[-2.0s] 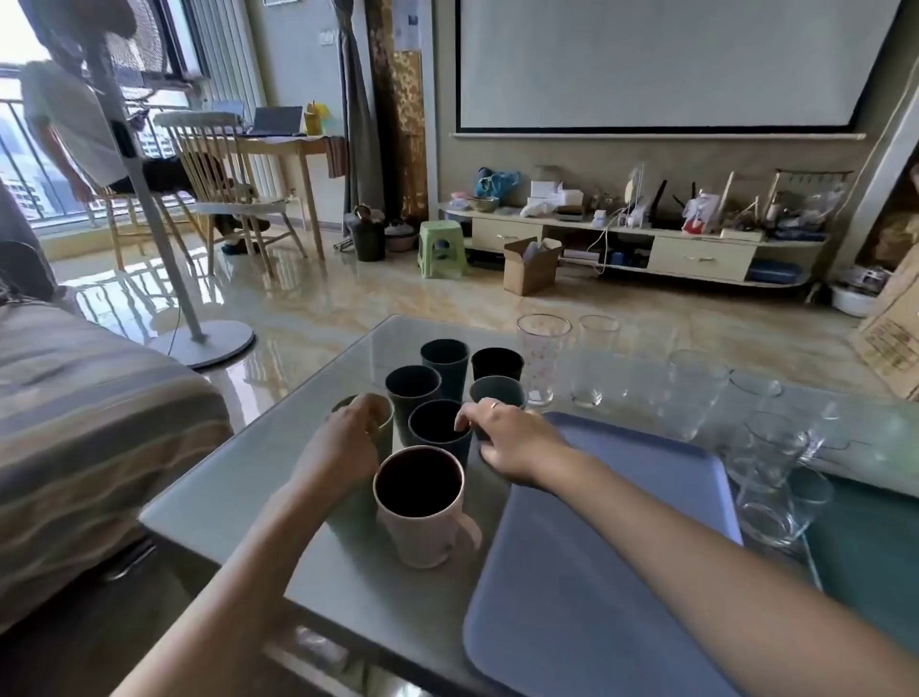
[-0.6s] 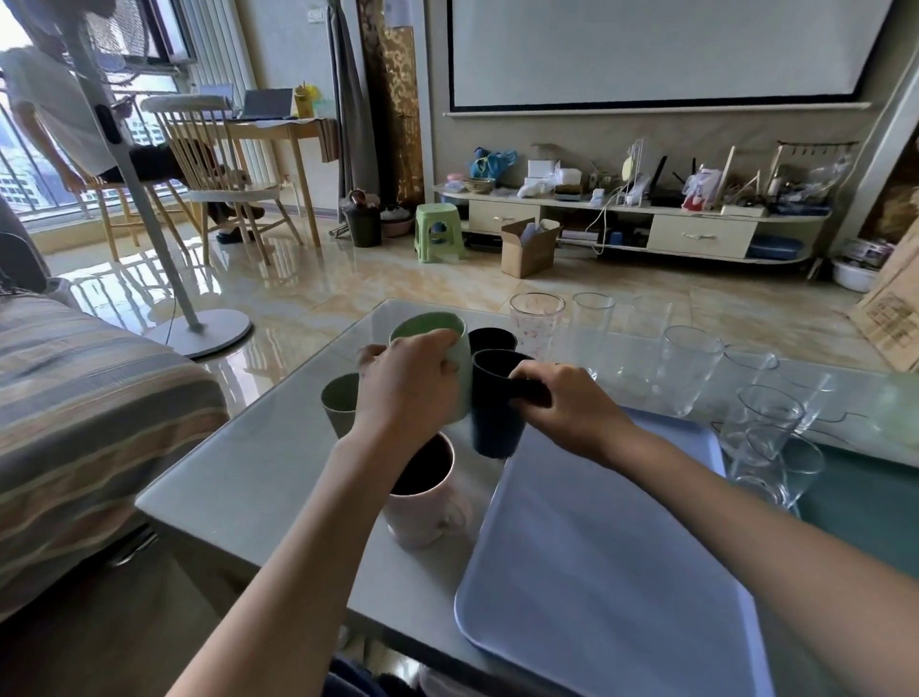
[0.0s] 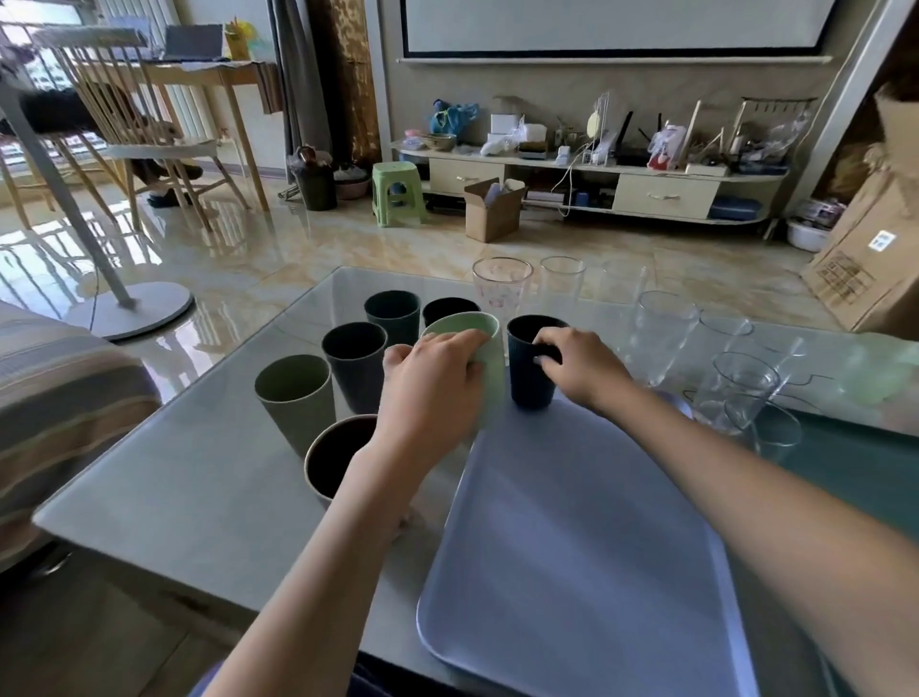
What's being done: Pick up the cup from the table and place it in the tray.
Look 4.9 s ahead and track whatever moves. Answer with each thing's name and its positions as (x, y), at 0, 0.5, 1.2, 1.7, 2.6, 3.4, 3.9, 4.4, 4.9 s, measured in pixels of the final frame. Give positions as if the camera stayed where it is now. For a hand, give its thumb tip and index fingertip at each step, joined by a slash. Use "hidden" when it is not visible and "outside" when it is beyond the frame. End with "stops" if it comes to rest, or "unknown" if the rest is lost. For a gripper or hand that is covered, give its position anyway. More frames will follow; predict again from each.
mint green cup: (472, 365) (480, 386) (523, 401) (516, 399) (519, 388) stops
light grey-blue ribbed cup: (440, 363) (440, 363) (440, 363) (459, 378) (448, 438) (506, 473) (506, 462) stops
olive green ribbed cup: (299, 404) (299, 404) (299, 404) (299, 404) (299, 404) (290, 394) (323, 329) (495, 356) (501, 554)
left hand: (470, 355)/(485, 329) (479, 381)/(496, 366) (439, 409)/(449, 372) (440, 390)/(446, 377) (446, 401)/(456, 375) (301, 384)/(313, 380) (324, 319)/(332, 311) (458, 345)/(492, 307) (355, 397)/(383, 369)
right hand: (539, 356)/(533, 349) (551, 382)/(536, 333) (502, 430)/(539, 378) (493, 432)/(532, 376) (451, 425)/(471, 409) (504, 502)/(526, 483) (504, 438)/(506, 408) (446, 405)/(496, 345) (476, 626)/(496, 513)

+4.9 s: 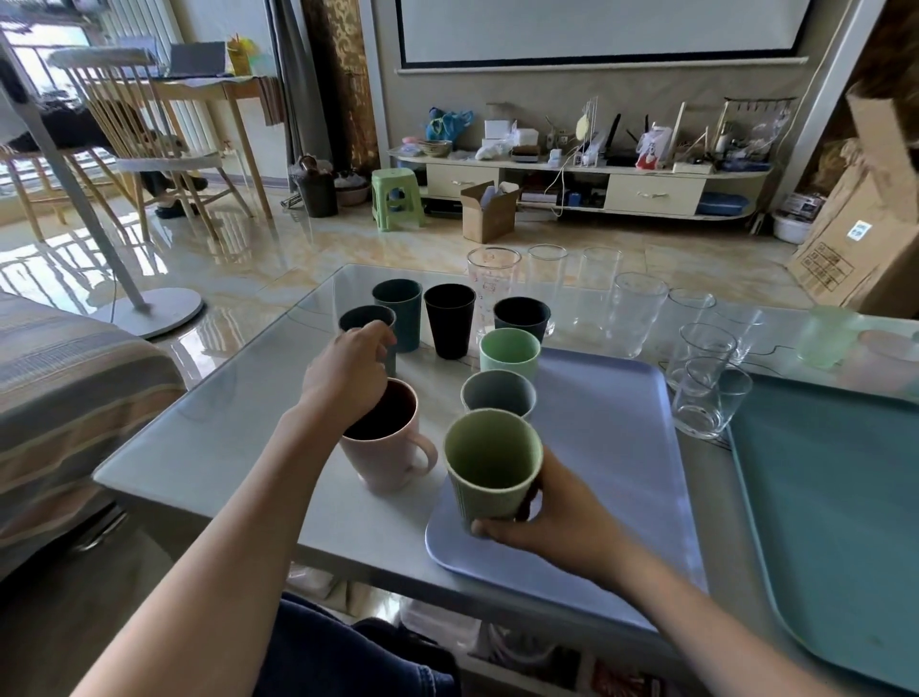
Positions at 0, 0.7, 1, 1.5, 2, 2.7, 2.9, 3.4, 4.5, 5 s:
black ribbed cup: (449, 319) (449, 319) (449, 319) (449, 319) (435, 313) (519, 238) (577, 258) (578, 341) (583, 320) (583, 320)
dark grey ribbed cup: (369, 331) (369, 331) (369, 331) (373, 331) (367, 332) (420, 276) (455, 281) (493, 275) (592, 362) (576, 378)
left hand: (369, 361)/(392, 338) (373, 368)/(395, 363) (365, 363)/(392, 356) (359, 335)/(371, 309) (371, 337)/(376, 334) (422, 280)/(420, 280) (454, 286)/(450, 285) (486, 281)/(483, 277) (489, 355)/(512, 338) (480, 359)/(510, 354)
right hand: (473, 525)/(487, 437) (509, 559)/(512, 456) (587, 442)/(552, 405) (462, 296)/(451, 291) (446, 309)/(442, 306) (548, 240)/(543, 227) (600, 260)/(593, 248) (604, 332)/(582, 334) (574, 383)/(606, 343) (555, 404)/(592, 360)

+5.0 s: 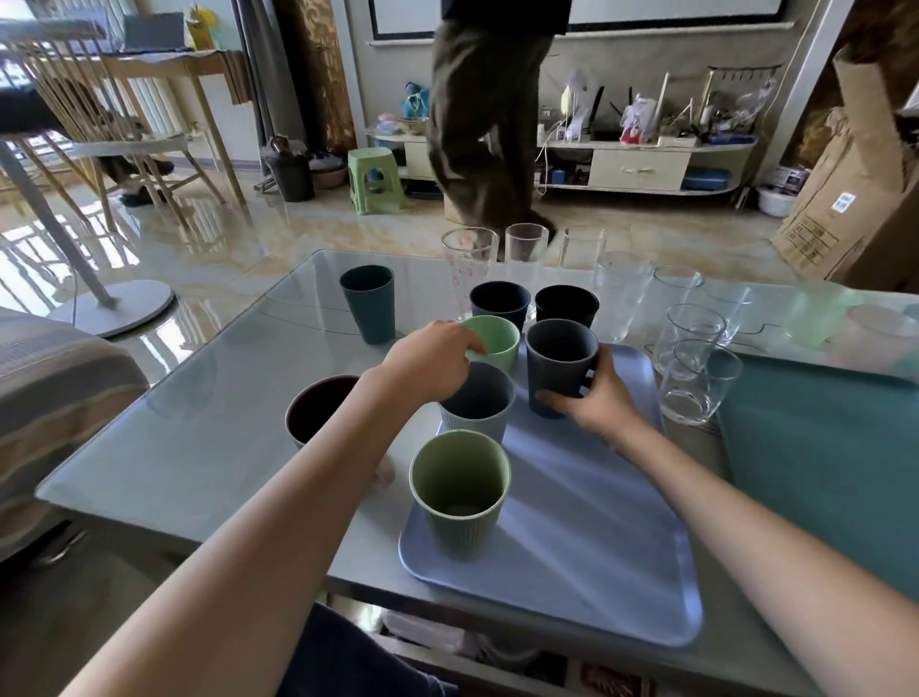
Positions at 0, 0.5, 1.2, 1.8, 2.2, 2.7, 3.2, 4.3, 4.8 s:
teal ribbed cup: (370, 303) (370, 303) (367, 301) (354, 284) (444, 256) (579, 391) (558, 432) (556, 445) (559, 443)
pink mug: (330, 425) (330, 425) (330, 425) (330, 425) (330, 425) (330, 425) (330, 425) (344, 438) (350, 433)
left hand: (455, 351)/(487, 344) (415, 329)/(445, 318) (303, 338)/(329, 318) (366, 321)/(304, 238) (457, 285)/(433, 220) (541, 380)/(553, 358) (481, 407)/(515, 396) (336, 387)/(362, 365) (352, 383)/(351, 381)
right hand: (537, 395)/(575, 346) (562, 343)/(584, 302) (379, 309)/(374, 292) (373, 296)/(374, 289) (483, 272)/(472, 243) (608, 393)/(596, 378) (585, 437)/(572, 432) (564, 397)/(528, 396) (551, 395)/(522, 395)

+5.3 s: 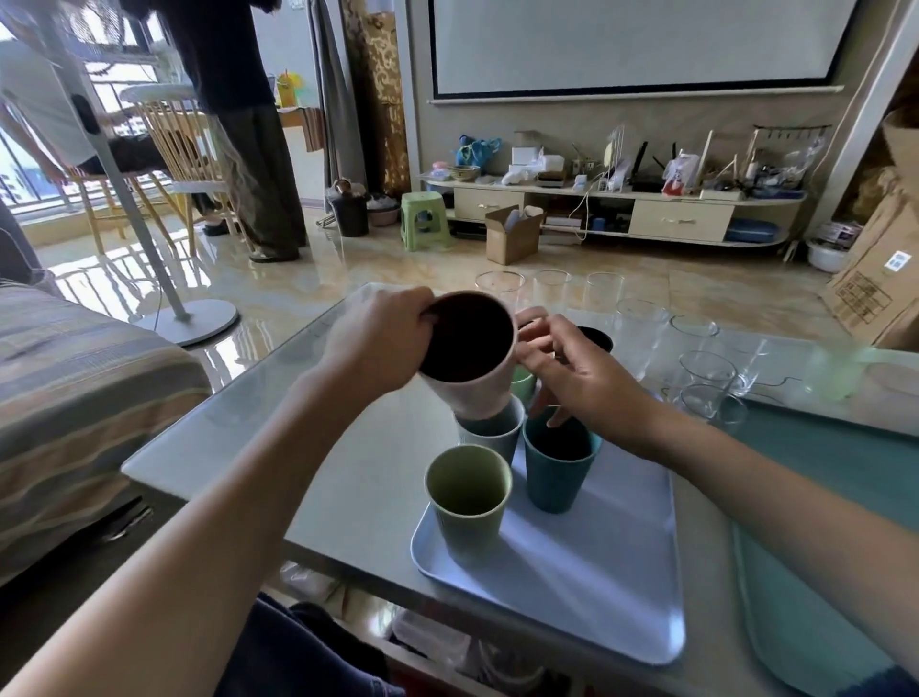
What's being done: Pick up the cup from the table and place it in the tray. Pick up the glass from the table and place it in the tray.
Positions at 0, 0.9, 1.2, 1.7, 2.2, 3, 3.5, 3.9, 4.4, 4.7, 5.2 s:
olive green ribbed cup: (468, 500) (468, 500) (468, 500) (468, 500) (450, 489) (445, 495) (448, 498) (447, 495) (452, 494) (429, 482) (429, 482)
pink mug: (468, 354) (558, 481) (557, 525) (540, 534) (538, 527) (524, 515) stops
lavender-blue tray: (556, 497) (556, 497) (556, 497) (556, 497) (556, 497) (556, 497) (556, 497) (556, 497) (558, 497) (546, 489) (534, 481)
left hand: (427, 303)/(429, 322) (547, 406)/(531, 423) (518, 395)/(498, 423) (453, 428)/(451, 424) (438, 434)/(440, 434) (440, 430)/(429, 446) (445, 442)/(436, 457) (439, 445)/(433, 471) (447, 443)/(436, 463) (406, 448)/(411, 461) (398, 472)/(405, 478)
right hand: (519, 343)/(513, 338) (625, 452)/(633, 494) (620, 488)/(638, 522) (598, 501)/(621, 534) (598, 493)/(623, 524) (646, 487)/(655, 517) (661, 533)/(691, 562) (675, 540)/(682, 559) (670, 545)/(685, 562) (654, 532)/(669, 545) (628, 486)/(655, 517)

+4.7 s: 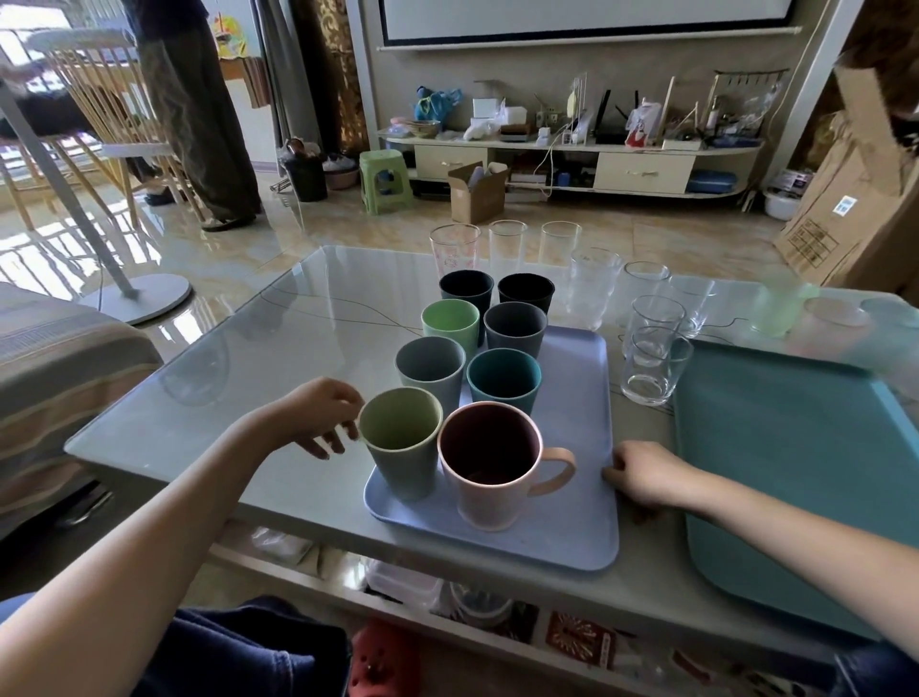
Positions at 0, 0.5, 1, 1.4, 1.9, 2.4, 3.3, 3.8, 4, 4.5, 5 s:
textured clear glass: (592, 287) (592, 287) (592, 287) (585, 280) (571, 313) (580, 312) (578, 299) stops
pink floral glass: (455, 253) (455, 253) (455, 253) (455, 253) (455, 253) (455, 253) (456, 252) (447, 211) (470, 199) (598, 274) (577, 340)
left hand: (363, 405)/(369, 418) (357, 430)/(365, 435) (419, 246)/(435, 248) (485, 262)/(497, 269) (552, 284)/(566, 271) (573, 291)/(565, 291) (457, 250)/(452, 242) (445, 195)/(448, 186) (473, 170)/(470, 159) (633, 231)/(630, 212) (535, 299)/(527, 300)
right hand: (606, 467)/(619, 477) (582, 427)/(607, 453) (588, 268)/(597, 253) (603, 263)/(596, 272) (592, 296)/(578, 304) (603, 301)/(583, 307) (468, 254)/(458, 245) (472, 175)/(452, 188) (498, 151)/(480, 162) (665, 219)/(633, 221) (627, 321)/(605, 323)

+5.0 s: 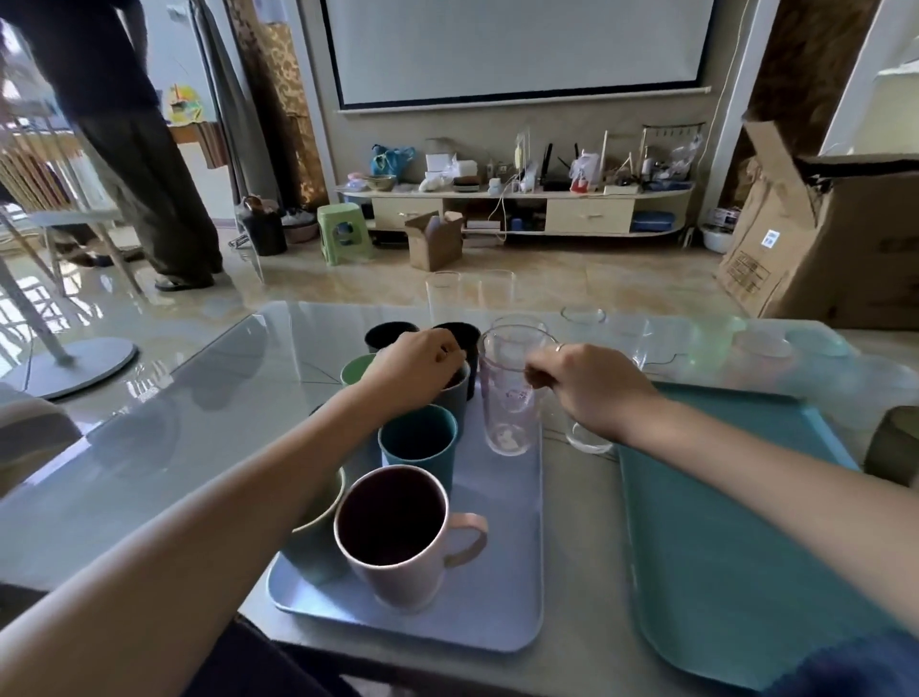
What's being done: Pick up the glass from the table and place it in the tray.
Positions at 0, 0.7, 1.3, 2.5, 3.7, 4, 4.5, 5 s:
tall clear glass: (447, 297) (447, 297) (447, 297) (448, 295) (507, 312) (524, 405) (507, 454) (504, 458)
thin clear glass: (495, 296) (495, 296) (495, 296) (496, 304) (647, 409) (637, 470) (607, 487) (578, 481)
left hand: (461, 353)/(456, 354) (448, 396)/(455, 392) (448, 391)/(457, 387) (459, 300)/(453, 300) (532, 272)/(522, 278) (548, 371)/(535, 375) (521, 428)/(509, 426) (526, 440)/(517, 442)
right hand: (554, 371)/(532, 374) (552, 375)/(523, 381) (531, 380)/(520, 383) (490, 303)/(499, 301) (677, 393)/(694, 402) (646, 457)/(652, 462) (608, 467)/(629, 468) (580, 481)/(602, 482)

